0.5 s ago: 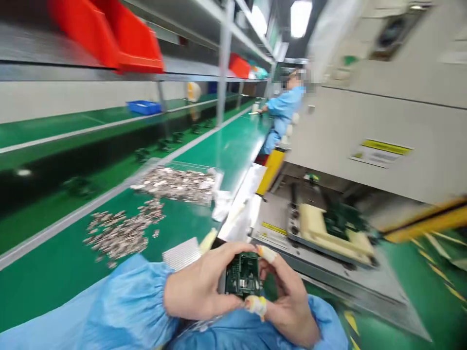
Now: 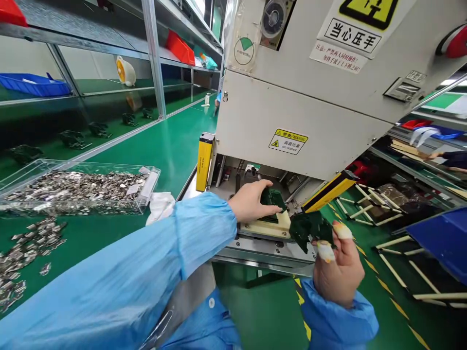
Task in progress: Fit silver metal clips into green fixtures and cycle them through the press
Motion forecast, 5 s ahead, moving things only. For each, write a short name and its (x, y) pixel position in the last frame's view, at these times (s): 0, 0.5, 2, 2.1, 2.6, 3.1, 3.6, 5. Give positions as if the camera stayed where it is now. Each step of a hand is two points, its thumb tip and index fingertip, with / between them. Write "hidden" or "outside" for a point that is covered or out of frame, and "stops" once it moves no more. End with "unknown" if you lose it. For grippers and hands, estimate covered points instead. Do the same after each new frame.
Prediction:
green plastic fixture: (310, 229) (274, 207) hidden hidden hidden hidden hidden hidden
green plastic fixture: (273, 199) (174, 251) outside outside outside stops
green plastic fixture: hidden hidden hidden hidden hidden hidden outside (57, 329)
left hand: (279, 209)/(272, 183) (166, 259)/(182, 227) outside outside unknown
right hand: (316, 238)/(334, 223) (275, 211)/(279, 191) unknown

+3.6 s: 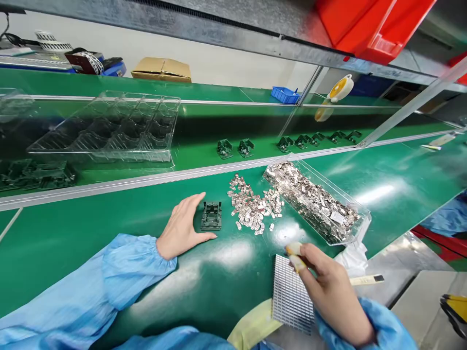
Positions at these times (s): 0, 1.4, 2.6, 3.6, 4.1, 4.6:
green plastic fixture: (212, 216) (289, 302) (277, 308) (315, 281) (307, 270) (309, 287)
left hand: (215, 231)/(208, 194) (288, 315)/(300, 287) (285, 319)/(286, 292) (316, 288)/(323, 270) (322, 285)/(310, 259) (311, 293)/(310, 271)
right hand: (293, 257)/(289, 261) (301, 325)/(311, 310) (288, 320)/(303, 304) (310, 322)/(294, 329) (313, 347)/(312, 348) (327, 313)/(323, 306)

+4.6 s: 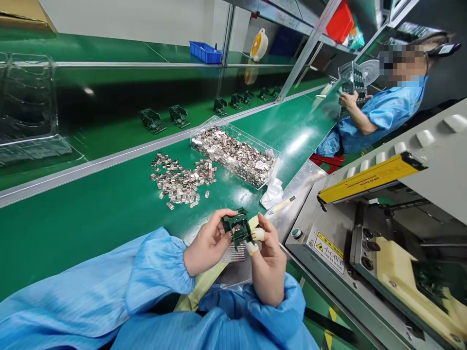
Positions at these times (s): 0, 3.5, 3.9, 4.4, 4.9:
green plastic fixture: (439, 287) (134, 125) (148, 123) stops
left hand: (235, 232)/(236, 216) (140, 129)/(121, 115) (108, 164)/(101, 149) outside outside

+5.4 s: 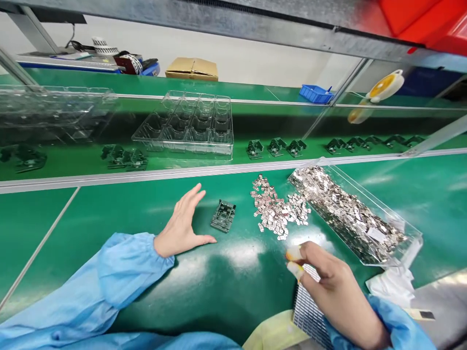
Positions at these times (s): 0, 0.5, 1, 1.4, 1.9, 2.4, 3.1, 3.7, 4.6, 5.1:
green plastic fixture: (223, 216) (250, 238) (287, 277) (286, 279) (287, 282) (286, 285) (286, 288) (303, 320) (336, 306) (342, 310)
left hand: (217, 237)/(209, 193) (254, 253)/(254, 227) (286, 290)/(289, 264) (288, 287)/(291, 264) (286, 283)/(290, 266) (288, 285)/(290, 271) (291, 289)/(292, 271) (306, 322)/(311, 298) (348, 320)/(346, 293) (346, 318)/(346, 294)
right hand: (295, 261)/(292, 267) (289, 283)/(284, 283) (302, 300)/(297, 287) (302, 301)/(300, 283) (300, 301)/(300, 288) (292, 291)/(297, 281) (291, 294)/(303, 292) (306, 327)/(320, 325) (339, 343)/(317, 333) (311, 346)/outside

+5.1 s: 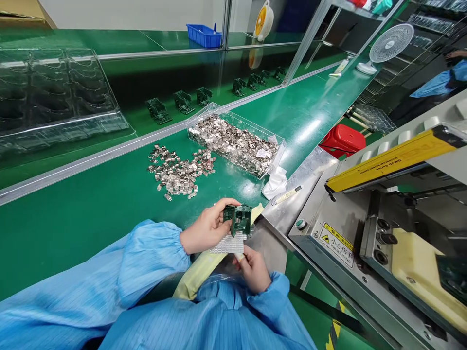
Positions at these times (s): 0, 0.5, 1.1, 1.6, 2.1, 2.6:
green plastic fixture: (454, 275) (454, 275) (454, 275) (454, 275) (454, 275) outside
green plastic fixture: (239, 219) (234, 217) (235, 221) (235, 227) (337, 295) outside
left hand: (238, 223)/(240, 206) (234, 220)/(236, 206) (229, 225)/(234, 209) (232, 230)/(236, 213) (315, 282)/(334, 262) outside
right hand: (235, 254)/(234, 262) (258, 247)/(254, 246) (235, 225)/(234, 226) (251, 235)/(257, 218) (329, 344)/(376, 291) outside

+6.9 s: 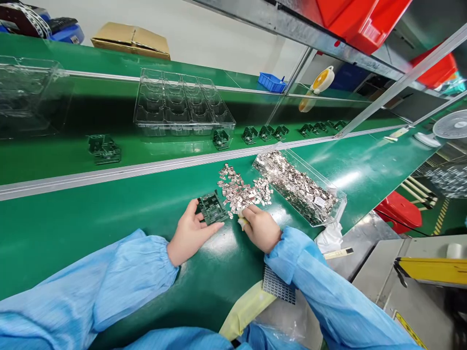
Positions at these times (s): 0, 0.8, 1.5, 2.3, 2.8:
green plastic fixture: (212, 208) (207, 204) (208, 207) (224, 230) (242, 254)
left hand: (225, 222)/(211, 204) (220, 221)/(207, 199) (220, 224)/(207, 201) (229, 250)/(220, 220) (243, 274)/(241, 244)
right hand: (241, 221)/(240, 221) (235, 276)/(231, 277) (238, 290)/(230, 287) (249, 270)/(249, 279) (248, 267)/(247, 268)

